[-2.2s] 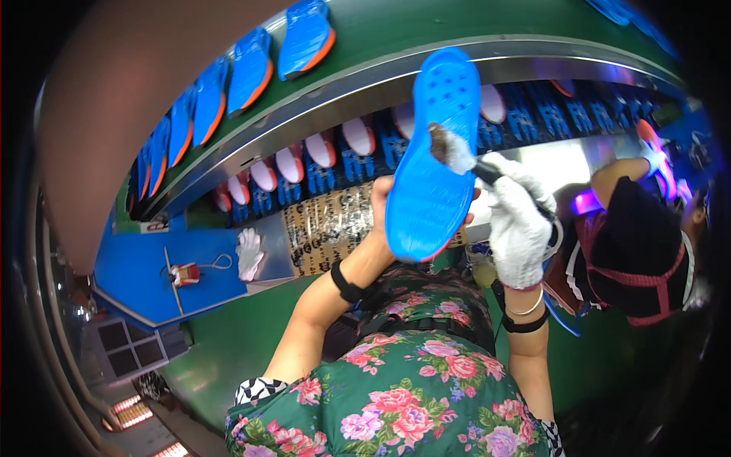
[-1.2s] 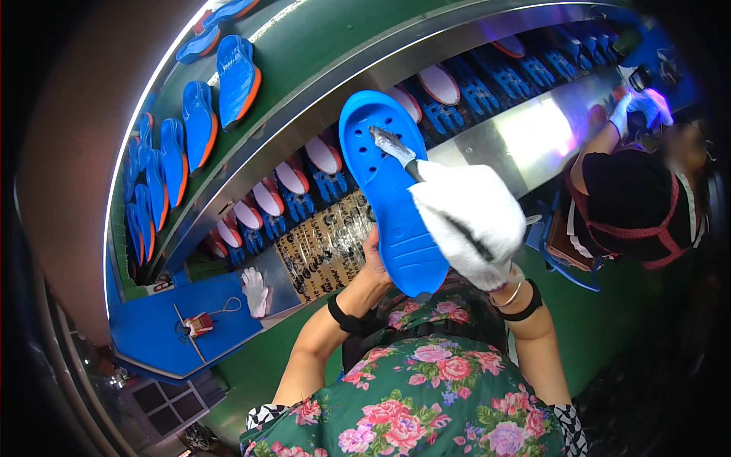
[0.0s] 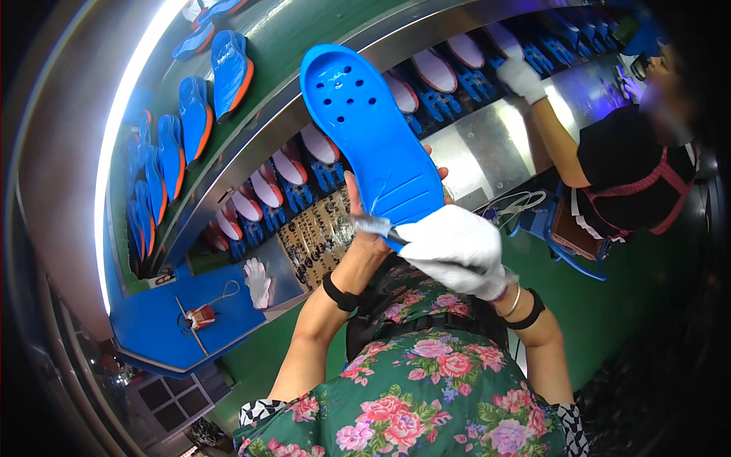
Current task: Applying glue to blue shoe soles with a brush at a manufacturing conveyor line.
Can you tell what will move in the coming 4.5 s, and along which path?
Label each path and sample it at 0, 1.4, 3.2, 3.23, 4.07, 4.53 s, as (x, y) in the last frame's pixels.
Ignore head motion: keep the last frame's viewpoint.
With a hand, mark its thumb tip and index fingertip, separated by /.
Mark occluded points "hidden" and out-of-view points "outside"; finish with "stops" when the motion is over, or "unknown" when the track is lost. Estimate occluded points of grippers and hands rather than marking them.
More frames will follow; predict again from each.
glue brush with feed tube: (394, 232) (410, 252) (410, 226) (407, 240) (482, 129) (456, 206)
blue shoe sole with orange edge: (375, 146) (401, 143) (432, 137) (432, 136) (442, 153) (439, 163)
left hand: (335, 171)/(418, 143) (333, 146)/(427, 137) (371, 133)/(426, 136) (369, 131)/(427, 135) (384, 153)/(444, 166) (383, 159)/(438, 165)
right hand: (418, 258)/(409, 251) (426, 269)/(423, 259) (427, 253)/(420, 245) (426, 259)/(420, 249) (485, 173)/(478, 159) (468, 233)/(462, 221)

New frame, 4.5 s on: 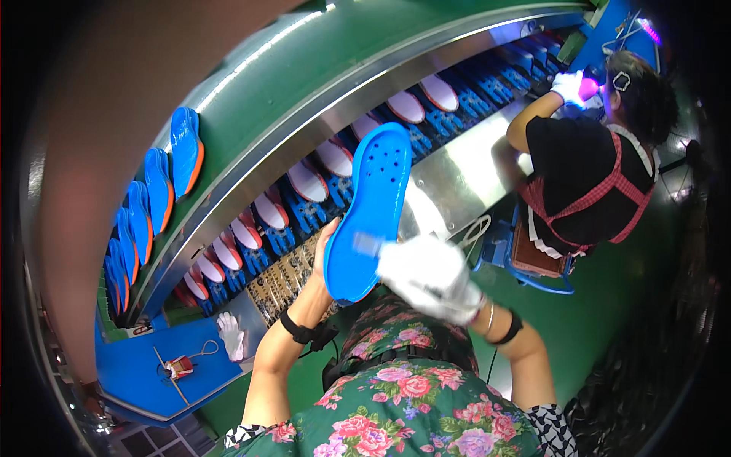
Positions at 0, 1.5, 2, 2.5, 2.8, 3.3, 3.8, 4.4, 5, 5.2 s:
glue brush with feed tube: (383, 249) (413, 223) (411, 230) (460, 205) (474, 204) (468, 214) (456, 238) (354, 259) (333, 270) (344, 248)
blue shoe sole with orange edge: (368, 214) (228, 134) (193, 158) stops
blue shoe sole with orange edge: hidden hidden hidden hidden hidden hidden (299, 203) (359, 272) (360, 268) (365, 271)
left hand: (327, 216)/(376, 216) (207, 142)/(238, 113) (216, 159)/(257, 130) (426, 27)/(408, 13) (451, 11)/outside outside (298, 220)/(319, 194) (295, 275)/(354, 244) (313, 277)/(369, 241) (314, 277)/(368, 240)
right hand: (398, 271)/(388, 261) (425, 228)/(424, 219) (422, 232)/(422, 224) (471, 214)/(473, 204) (483, 215)/(483, 204) (478, 223)/(475, 213) (469, 245)/(468, 243) (376, 280)/(374, 269) (366, 292)/(345, 274) (369, 293)/(348, 277)

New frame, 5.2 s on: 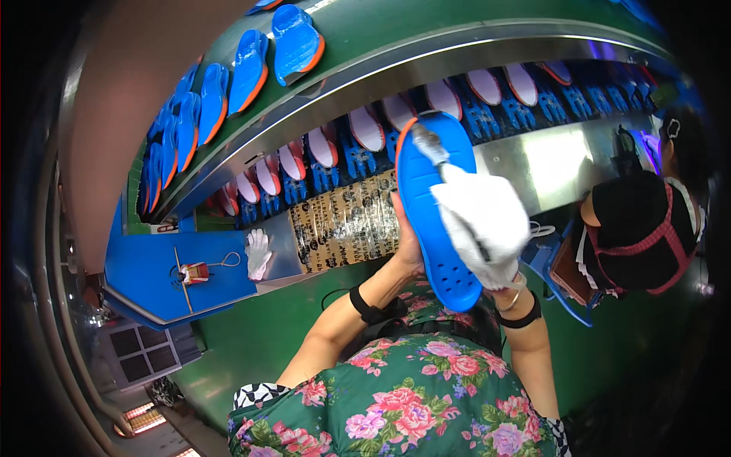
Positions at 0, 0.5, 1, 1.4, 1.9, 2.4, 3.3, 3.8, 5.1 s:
glue brush with feed tube: (442, 167) (429, 196) (441, 178) (431, 199) (447, 198) (437, 228) (458, 243) (450, 255) (498, 154)
blue shoe sole with orange edge: (434, 208) (422, 191) (420, 182) (411, 175) (403, 162) (401, 149) (444, 160) (470, 175) (463, 172)
left hand: (385, 193)/(444, 181) (382, 190)/(426, 176) (375, 169)/(419, 160) (358, 166)/(425, 165) (345, 161)/(436, 170) (341, 154)/(433, 159) (388, 117)/(475, 150) (441, 119)/(476, 152) (410, 173)/(487, 177)
right hand: (447, 221)/(438, 194) (446, 232)/(438, 209) (447, 222)/(438, 203) (442, 233)/(433, 217) (452, 231)/(450, 216) (448, 252)/(447, 241) (464, 274)/(461, 264) (461, 279)/(454, 272) (511, 182)/(514, 164)

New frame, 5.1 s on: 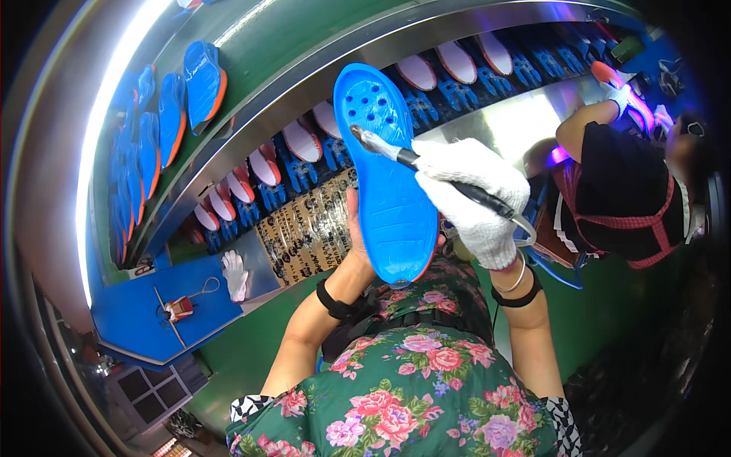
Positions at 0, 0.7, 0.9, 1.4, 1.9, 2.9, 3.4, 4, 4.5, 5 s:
glue brush with feed tube: (405, 158) (414, 131) (396, 166) (420, 155) (405, 210) (427, 212) (434, 213) (421, 245) (454, 146) (446, 171)
blue shoe sole with orange edge: (388, 174) (385, 168) (380, 154) (380, 127) (382, 123) (420, 134) (457, 140) (447, 130) (415, 146) (259, 69)
left hand: (333, 186)/(416, 174) (338, 191)/(394, 172) (335, 176)/(392, 158) (335, 148)/(410, 124) (333, 138)/(421, 114) (351, 136)/(442, 136) (385, 125)/(455, 144) (381, 125)/(443, 135) (368, 145)/(428, 140) (210, 78)/(265, 39)
right hand: (427, 185)/(426, 166) (420, 191)/(411, 166) (418, 200)/(411, 178) (429, 200)/(427, 182) (419, 227)/(416, 215) (442, 238)/(438, 229) (449, 254)/(435, 243) (444, 251)/(439, 242) (475, 171)/(471, 155) (460, 180)/(456, 169)

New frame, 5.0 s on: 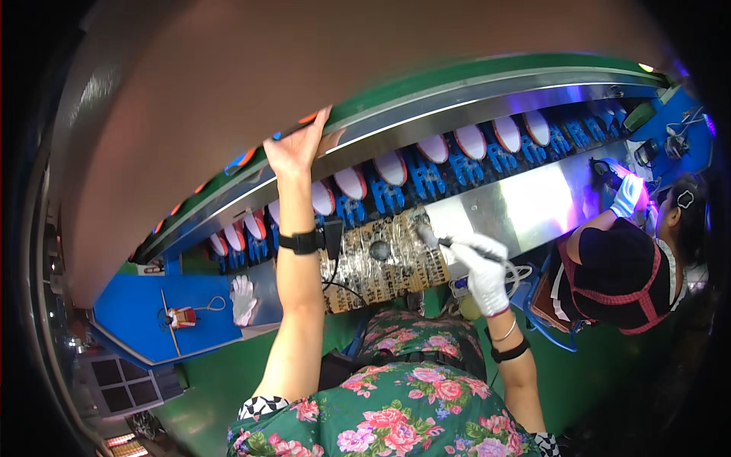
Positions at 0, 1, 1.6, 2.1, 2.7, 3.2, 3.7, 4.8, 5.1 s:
glue brush with feed tube: (445, 242) (481, 271) (479, 262) (455, 260) (468, 259) (421, 239) (425, 223) (427, 267) (426, 273)
blue shoe sole with orange edge: (297, 123) (288, 96) stops
blue shoe sole with orange edge: hidden hidden (533, 21) (422, 45) (343, 143) (402, 242) (424, 248) (398, 231) (394, 220)
blue shoe sole with orange edge: hidden hidden hidden (514, 54) (487, 66) stops
left hand: (252, 120)/(306, 94) (566, 41)/(552, 2) (538, 32)/(528, 9) (427, 79)/(409, 43) (342, 206)/(306, 163) (341, 242)/(403, 224) (382, 239)/(431, 230) (352, 228)/(416, 237) (342, 216)/(426, 232)
right hand: (456, 251)/(454, 241) (485, 277)/(483, 269) (483, 270)/(481, 261) (460, 267)/(460, 259) (476, 272)/(477, 264) (435, 265)/(437, 254) (428, 270)/(418, 248) (440, 294)/(438, 280) (434, 300)/(432, 289)

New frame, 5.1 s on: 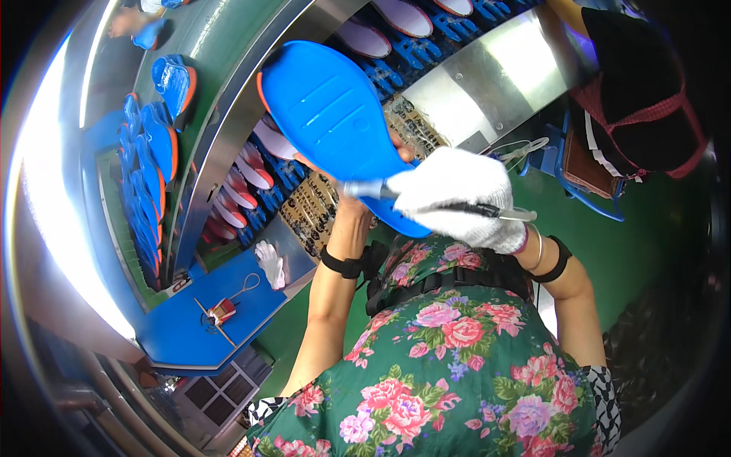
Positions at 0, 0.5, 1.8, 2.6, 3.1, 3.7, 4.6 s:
glue brush with feed tube: (386, 190) (391, 199) (416, 208) (377, 109) (368, 110) (381, 110) (396, 161)
blue shoe sole with orange edge: (340, 137) (325, 126) (365, 93) (363, 134) (402, 141) (359, 125) (342, 101)
left hand: (286, 161)/(383, 134) (293, 150)/(361, 123) (287, 59)/(374, 46) (306, 171)/(384, 116) (364, 181)/(416, 144) (328, 147)/(384, 100) (296, 127)/(378, 67)
right hand: (413, 219)/(400, 208) (417, 230)/(407, 219) (443, 204)/(431, 194) (411, 122)/(396, 99) (410, 161)/(379, 136) (411, 153)/(396, 132) (420, 198)/(407, 188)

